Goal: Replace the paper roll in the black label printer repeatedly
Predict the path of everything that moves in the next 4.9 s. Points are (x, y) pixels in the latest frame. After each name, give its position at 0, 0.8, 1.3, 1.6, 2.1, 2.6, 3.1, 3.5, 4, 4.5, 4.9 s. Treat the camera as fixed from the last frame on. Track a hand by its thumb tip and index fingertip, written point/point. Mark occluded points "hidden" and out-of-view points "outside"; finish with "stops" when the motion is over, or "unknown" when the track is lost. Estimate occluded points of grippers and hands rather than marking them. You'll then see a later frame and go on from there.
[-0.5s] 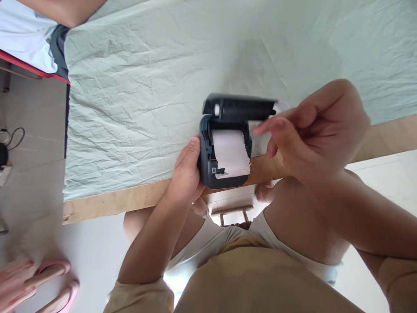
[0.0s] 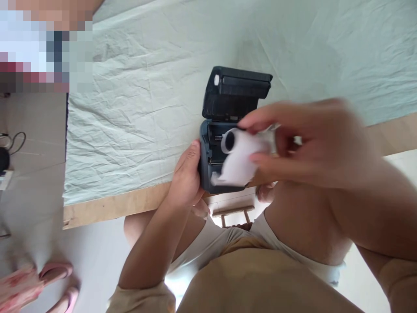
thin paper roll with wide black core: (244, 150) (319, 94) stops
thick paper roll with narrow core: hidden (267, 118) (271, 116) (300, 120) (232, 140) (230, 144) (228, 156) (231, 171) (231, 171) (226, 169) (223, 171)
right hand: (253, 143)/(244, 128) (305, 98)/(315, 70) (258, 128)/(257, 113) (262, 139)/(284, 106) (234, 137)/(237, 141) (233, 140)/(239, 146) (256, 157)/(252, 125) (255, 143)/(240, 112) (234, 156)/(226, 120) (233, 154)/(223, 118) (233, 166)/(226, 121)

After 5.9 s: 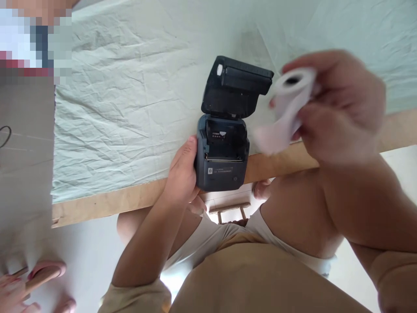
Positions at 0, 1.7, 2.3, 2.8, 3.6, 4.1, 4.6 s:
thin paper roll with wide black core: hidden (306, 89) (302, 92) (279, 108) (220, 149) (222, 152) (223, 153)
left hand: (200, 124)/(207, 149) (199, 128)/(216, 134) (196, 130)/(218, 139) (211, 136)/(214, 147) (221, 151)/(209, 136) (228, 150)/(209, 138) (215, 142)/(209, 139)

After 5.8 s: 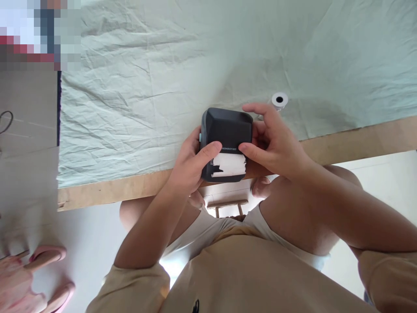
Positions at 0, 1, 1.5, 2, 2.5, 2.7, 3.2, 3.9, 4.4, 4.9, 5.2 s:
thin paper roll with wide black core: (229, 164) (228, 149) (229, 140) (371, 72) (312, 89) (316, 89) stops
thick paper roll with narrow core: (278, 103) (278, 103) (278, 103) (278, 103) (278, 103) (278, 103) (274, 107) (271, 111) (273, 117) (229, 129) (224, 142)
left hand: (233, 135)/(221, 136) (205, 116)/(209, 138) (204, 112)/(210, 137) (201, 115)/(207, 134) (201, 114)/(207, 137) (201, 115)/(209, 136) (200, 116)/(209, 134) (204, 115)/(213, 133) (222, 126)/(220, 135) (219, 127)/(218, 132) (224, 141)/(212, 125)
right hand: (234, 147)/(236, 113) (251, 131)/(259, 123) (233, 136)/(226, 131) (352, 64)/(342, 72) (295, 103)/(313, 75) (296, 106)/(309, 74) (267, 117)/(257, 92) (272, 122)/(255, 97) (262, 134)/(267, 102) (244, 130)/(239, 139) (229, 158)/(231, 165)

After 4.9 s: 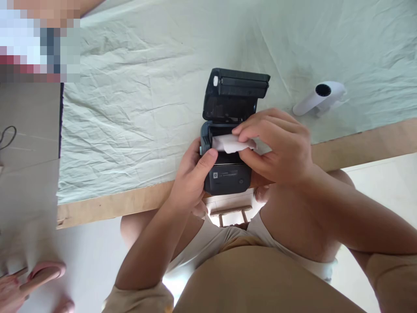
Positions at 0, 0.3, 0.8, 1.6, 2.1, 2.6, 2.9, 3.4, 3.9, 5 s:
thin paper roll with wide black core: (315, 98) (315, 98) (315, 98) (315, 98) (315, 98) (315, 98) (315, 98) (315, 98) (315, 98) (347, 98)
thick paper roll with narrow core: (231, 143) (227, 156) (231, 156) (234, 170) (228, 172) (233, 149) (232, 151) (286, 119) (287, 117) (274, 119)
left hand: (221, 140)/(220, 143) (227, 154)/(213, 136) (236, 164)/(210, 126) (206, 132)/(219, 131) (209, 128)/(209, 155) (216, 128)/(216, 149) (217, 131)/(217, 151) (219, 138)/(222, 145) (215, 133)/(226, 137) (221, 138)/(222, 146)
right hand: (246, 140)/(242, 150) (232, 170)/(235, 176) (257, 128)/(258, 85) (236, 153)/(223, 122) (235, 164)/(235, 127) (254, 125)/(248, 136) (244, 139)/(242, 149) (275, 127)/(268, 110) (258, 123)/(269, 118) (306, 120)/(318, 75)

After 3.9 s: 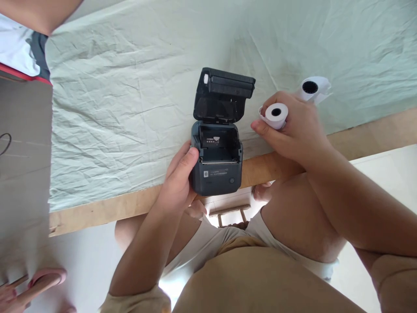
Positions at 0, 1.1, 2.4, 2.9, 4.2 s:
thin paper roll with wide black core: (309, 90) (326, 97) (217, 160) (216, 163) (217, 174)
thick paper roll with narrow core: (274, 116) (259, 118) stops
left hand: (199, 136)/(215, 138) (206, 141)/(211, 148) (208, 145)/(208, 145) (222, 161)/(204, 142) (185, 130)/(201, 145)
right hand: (247, 123)/(258, 118) (293, 119)/(300, 74) (221, 173)/(223, 178) (246, 146)/(246, 126) (224, 164)/(253, 155)

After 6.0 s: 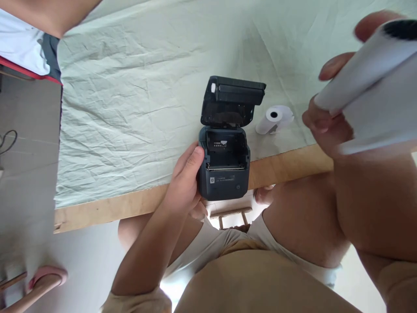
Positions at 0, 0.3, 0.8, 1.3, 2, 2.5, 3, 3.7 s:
thin paper roll with wide black core: (368, 70) (361, 86) (309, 97) stops
thick paper roll with narrow core: (268, 120) (268, 120) (268, 120) (271, 119) (285, 122) (231, 156) (229, 163) (233, 178)
left hand: (209, 137)/(220, 151) (209, 137)/(221, 149) (209, 135)/(220, 145) (203, 136)/(218, 148) (217, 142)/(219, 151) (213, 140)/(218, 151) (234, 162)/(213, 134) (220, 147)/(216, 137)
right hand: (384, 68)/(331, 62) (309, 83)/(329, 91) (285, 114)/(299, 84) (260, 130)/(259, 105) (264, 137)/(274, 101) (231, 154)/(238, 162) (247, 139)/(251, 85) (229, 163)/(223, 123)

